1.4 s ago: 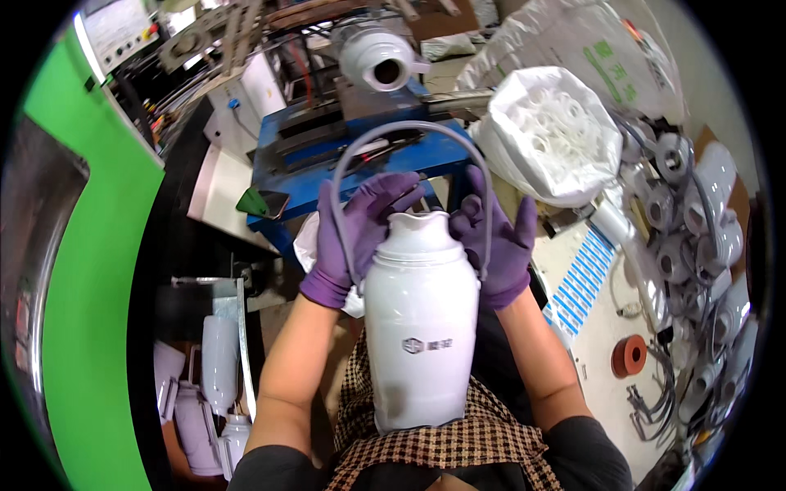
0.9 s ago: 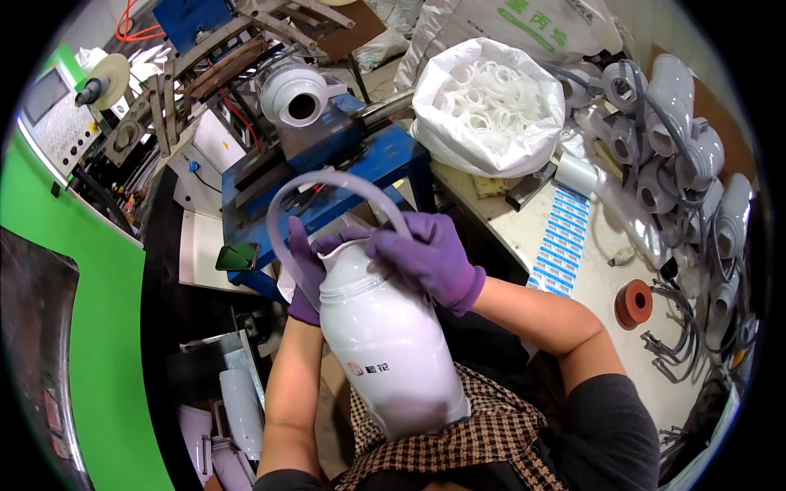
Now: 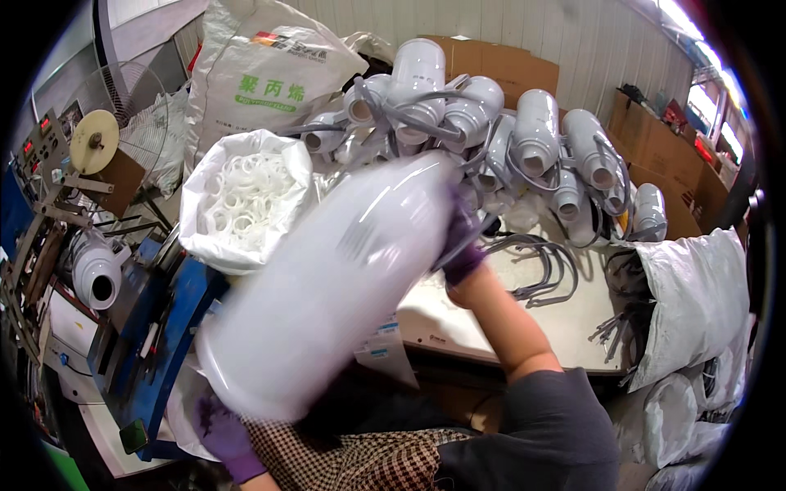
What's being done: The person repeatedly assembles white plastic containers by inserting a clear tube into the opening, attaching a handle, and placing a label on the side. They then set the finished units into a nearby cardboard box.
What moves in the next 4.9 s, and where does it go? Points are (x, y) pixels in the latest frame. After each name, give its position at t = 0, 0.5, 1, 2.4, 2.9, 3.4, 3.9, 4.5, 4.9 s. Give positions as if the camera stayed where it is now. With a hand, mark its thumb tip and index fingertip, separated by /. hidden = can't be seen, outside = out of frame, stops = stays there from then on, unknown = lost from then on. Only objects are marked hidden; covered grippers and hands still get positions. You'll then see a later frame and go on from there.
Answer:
white container with side grip: outside outside outside outside outside (179, 457) (148, 444) outside outside
translucent plastic ring: hidden hidden hidden hidden hidden hidden hidden (244, 314) (251, 482)
left hand: (196, 413)/(199, 398) (230, 448)/(229, 440) outside outside/(242, 487) (295, 470)/(268, 459) (279, 440)/(258, 426) (194, 460)/(158, 464) (264, 483)/(230, 482) (268, 472)/(234, 465)
right hand: (445, 186)/(412, 180) (516, 124)/(509, 113) (425, 221)/(417, 208) outside (328, 482)/(306, 472) (291, 462)/(276, 449) (235, 242)/(219, 241) (234, 325)/(237, 315) (266, 483)/(255, 485)

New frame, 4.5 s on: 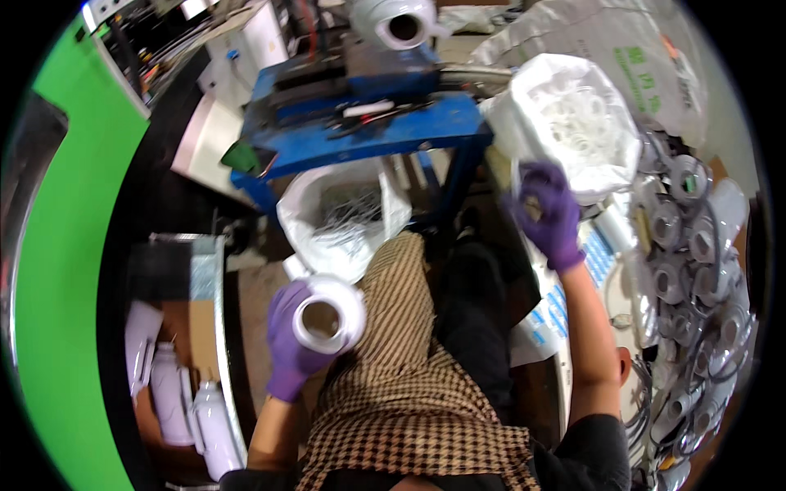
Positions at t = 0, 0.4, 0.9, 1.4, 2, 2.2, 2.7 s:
white container with side grip: (327, 312) (307, 316) (386, 312) (465, 296) stops
translucent plastic ring: (528, 204) (349, 323) hidden hidden hidden hidden hidden
left hand: (344, 325)/(318, 295) (370, 327)/(354, 292) (381, 332)/(374, 296) (401, 384)/(423, 386) (406, 387)/(428, 392) (405, 388)/(426, 391) (415, 392)/(432, 396)
right hand: (508, 199)/(521, 197) (362, 338)/(350, 330) (367, 345)/(361, 337) (534, 348)/(556, 329) (541, 344)/(553, 332) (542, 342)/(548, 330) (538, 321)/(538, 319)

